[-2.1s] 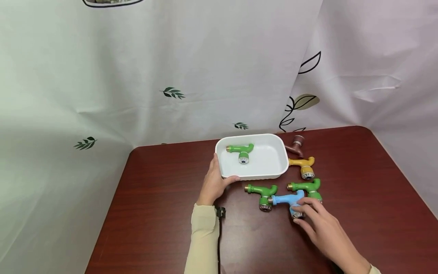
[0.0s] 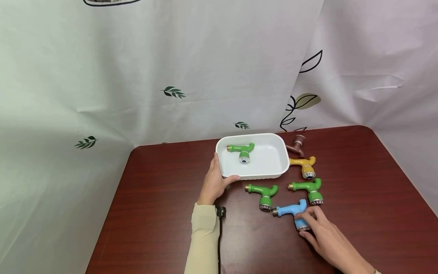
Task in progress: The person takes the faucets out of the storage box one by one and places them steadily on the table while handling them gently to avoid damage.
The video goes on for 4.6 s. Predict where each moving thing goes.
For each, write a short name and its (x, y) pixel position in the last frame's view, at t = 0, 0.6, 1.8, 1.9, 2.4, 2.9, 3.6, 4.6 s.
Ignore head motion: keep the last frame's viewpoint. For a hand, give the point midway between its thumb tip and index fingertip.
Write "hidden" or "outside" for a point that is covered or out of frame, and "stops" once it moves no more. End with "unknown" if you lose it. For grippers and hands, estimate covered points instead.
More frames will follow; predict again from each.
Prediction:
right hand: (296, 229) (298, 221) (284, 170) (281, 167) (266, 161) (251, 159) (243, 159) (239, 163)

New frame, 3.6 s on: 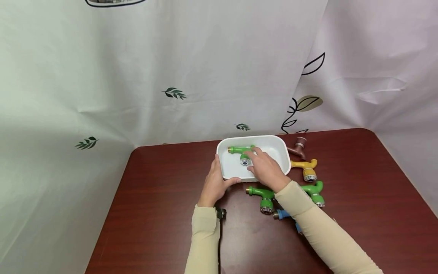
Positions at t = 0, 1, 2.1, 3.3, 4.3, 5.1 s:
green faucet: (244, 152) (244, 151) (249, 154) (249, 154) (257, 149) (269, 145)
right hand: (244, 161) (240, 164) (244, 164) (247, 161) (254, 158) (267, 155)

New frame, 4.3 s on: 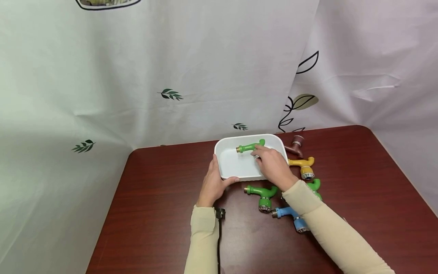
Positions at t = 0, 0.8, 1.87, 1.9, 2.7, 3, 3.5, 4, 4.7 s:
green faucet: (254, 148) (266, 144) (294, 141) (295, 141) (323, 147) (327, 150) stops
right hand: (251, 157) (264, 154) (294, 151) (295, 151) (323, 155) (328, 158) (328, 160) stops

